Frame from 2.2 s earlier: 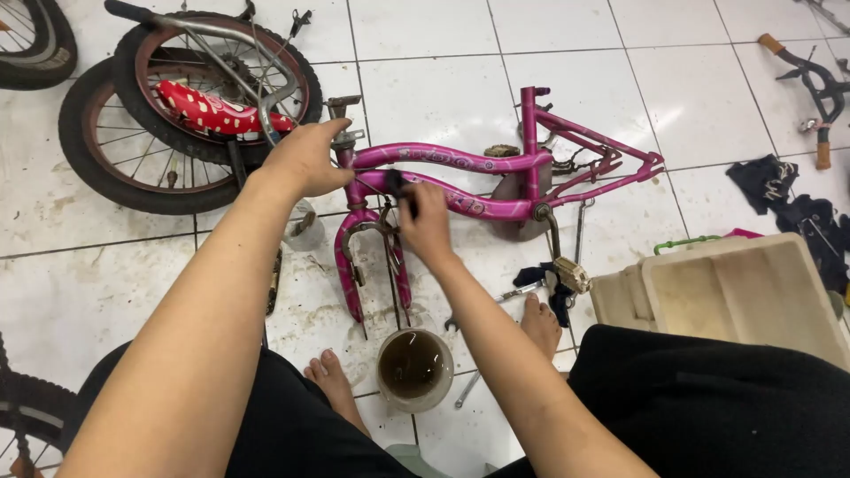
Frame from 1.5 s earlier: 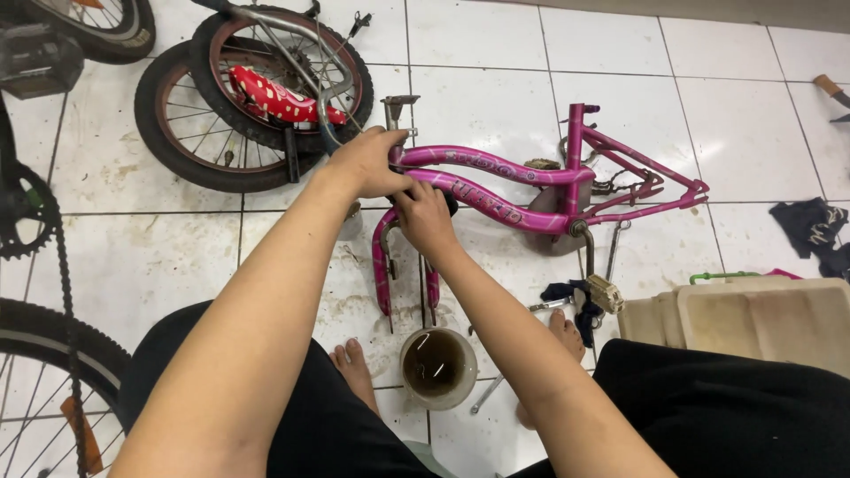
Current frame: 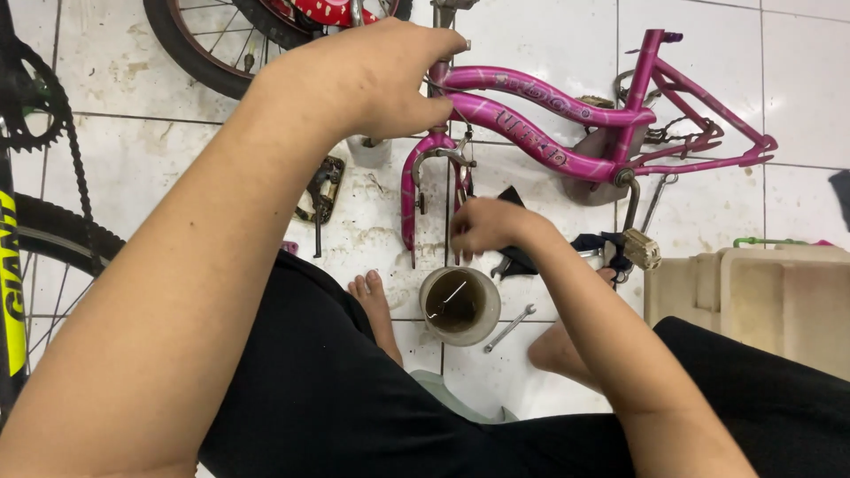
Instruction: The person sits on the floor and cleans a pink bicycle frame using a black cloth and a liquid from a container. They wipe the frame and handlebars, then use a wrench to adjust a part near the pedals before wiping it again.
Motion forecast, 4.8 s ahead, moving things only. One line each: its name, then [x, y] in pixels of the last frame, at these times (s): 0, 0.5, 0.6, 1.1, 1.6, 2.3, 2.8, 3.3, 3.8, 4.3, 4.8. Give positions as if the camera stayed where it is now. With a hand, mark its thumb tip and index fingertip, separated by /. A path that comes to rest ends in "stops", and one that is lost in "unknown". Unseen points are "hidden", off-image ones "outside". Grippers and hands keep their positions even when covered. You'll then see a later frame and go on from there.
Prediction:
left hand: [441, 102]/[457, 56] [448, 127]/[428, 98] [452, 129]/[442, 84] [451, 138]/[450, 94] [453, 141]/[454, 93] [453, 138]/[449, 114] [450, 132]/[453, 78] [451, 133]/[453, 84] [448, 131]/[447, 76] stops
right hand: [458, 246]/[458, 255] [450, 310]/[441, 295] [445, 308]/[452, 312] [443, 315]/[441, 305] [463, 321]/[443, 313] [439, 309]/[461, 319] [435, 317]/[456, 323] [430, 312]/[451, 326] [456, 304]/[456, 307] [425, 310]/[455, 324] [426, 311]/[455, 325]

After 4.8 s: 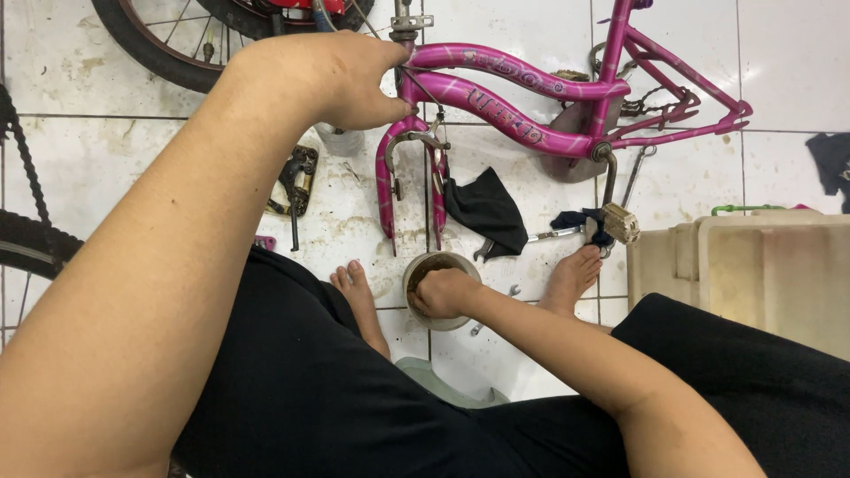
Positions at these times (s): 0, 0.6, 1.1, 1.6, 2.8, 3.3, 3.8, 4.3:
small dark scrubbing pad: hidden hidden [417, 78] [420, 85] [407, 89] stops
left hand: [407, 107]/[407, 48] [371, 67]/[373, 10] [398, 28]/outside [407, 36]/outside [388, 24]/[387, 0] [394, 30]/[389, 12] [393, 36]/[389, 8] [389, 29]/[389, 12]
right hand: [409, 296]/[440, 309] [443, 285]/[433, 275] [401, 79]/[404, 64] [411, 73]/[414, 73] [410, 90]/[407, 80] stops

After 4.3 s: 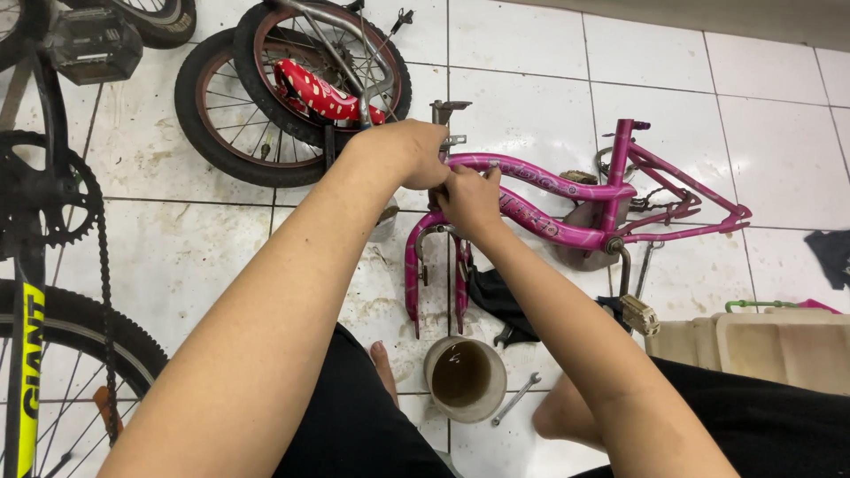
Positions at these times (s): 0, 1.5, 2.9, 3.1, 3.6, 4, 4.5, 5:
black cloth: [498, 300] [498, 300] [495, 283] [494, 292] [517, 255] [453, 187] [444, 177] [435, 193]
left hand: [442, 167]/[439, 149] [438, 171]/[435, 153] [451, 176]/[446, 142] [435, 180]/[430, 147] [448, 167]/[432, 148] [448, 167]/[438, 139] [432, 163]/[423, 135] [429, 168]/[422, 137]
right hand: [440, 195]/[444, 186] [441, 195]/[445, 183] [508, 309]/[509, 315] [496, 311]/[497, 264] [514, 232]/[513, 242] [444, 192]/[438, 184] [443, 209]/[436, 194] [446, 204]/[437, 183]

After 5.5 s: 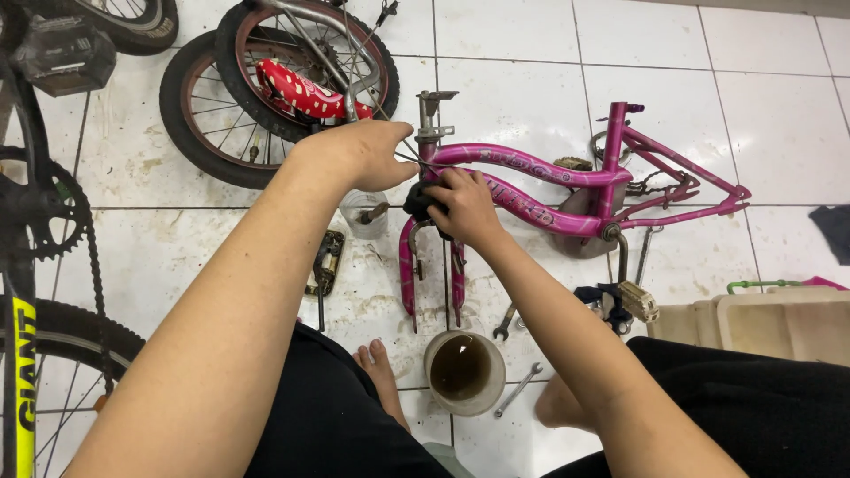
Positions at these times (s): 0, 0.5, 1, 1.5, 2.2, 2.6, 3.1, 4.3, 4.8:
black cloth: [422, 200] [422, 188] [417, 196] [418, 199] [458, 136] [521, 143] [458, 142] [542, 169] [474, 144]
left hand: [411, 166]/[404, 135] [410, 166]/[402, 135] [413, 168]/[405, 138] [410, 167]/[403, 138] [416, 168]/[407, 140] [406, 167]/[396, 139] [391, 180]/[381, 147] [358, 204]/[347, 170] [412, 202]/[404, 175]
right hand: [431, 208]/[428, 195] [437, 205]/[430, 191] [428, 203]/[419, 191] [432, 213]/[426, 198] [447, 175]/[464, 132] [532, 172]/[529, 154] [456, 175]/[442, 142] [543, 165]/[555, 160] [466, 174]/[467, 147]

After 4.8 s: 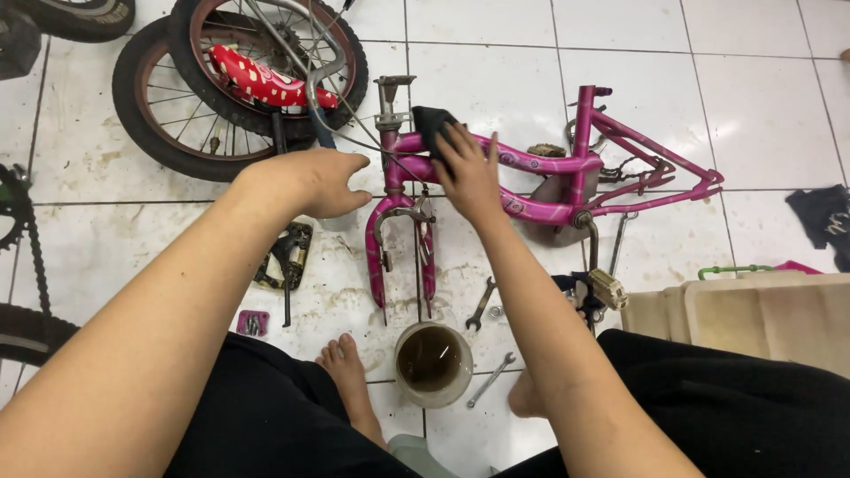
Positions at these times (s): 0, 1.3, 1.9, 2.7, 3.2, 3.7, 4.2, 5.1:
black cloth: [433, 130] [490, 176] [493, 176] [413, 157] [410, 159] [399, 166] [392, 173] [423, 124]
left hand: [365, 191]/[360, 163] [392, 185]/[386, 151] [386, 182]/[379, 150] [377, 180]/[370, 157] [363, 184]/[358, 162] [357, 189]/[354, 163] [360, 181]/[356, 161] [360, 171]/[358, 147]
right hand: [433, 162]/[433, 135] [470, 202]/[470, 182] [470, 196]/[471, 176] [396, 180]/[388, 169] [390, 184]/[388, 177] [390, 185]/[383, 173] [388, 188]/[385, 179] [419, 152]/[427, 129]

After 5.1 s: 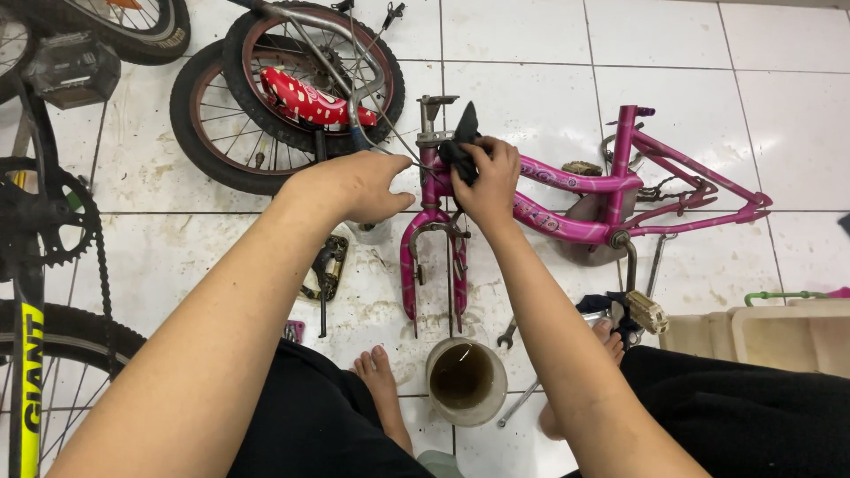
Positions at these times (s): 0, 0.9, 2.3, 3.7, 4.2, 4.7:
black cloth: [461, 143] [493, 148] [558, 171] [538, 167] [496, 248] [494, 277]
left hand: [408, 193]/[403, 168] [411, 199]/[404, 171] [427, 159]/[421, 133] [430, 168]/[431, 137] [446, 242]/[434, 209] [488, 322]/[478, 268]
right hand: [456, 170]/[464, 148] [479, 158]/[488, 144] [549, 169]/[558, 172] [529, 174]/[539, 155] [499, 242]/[501, 220] [516, 294]/[514, 281]

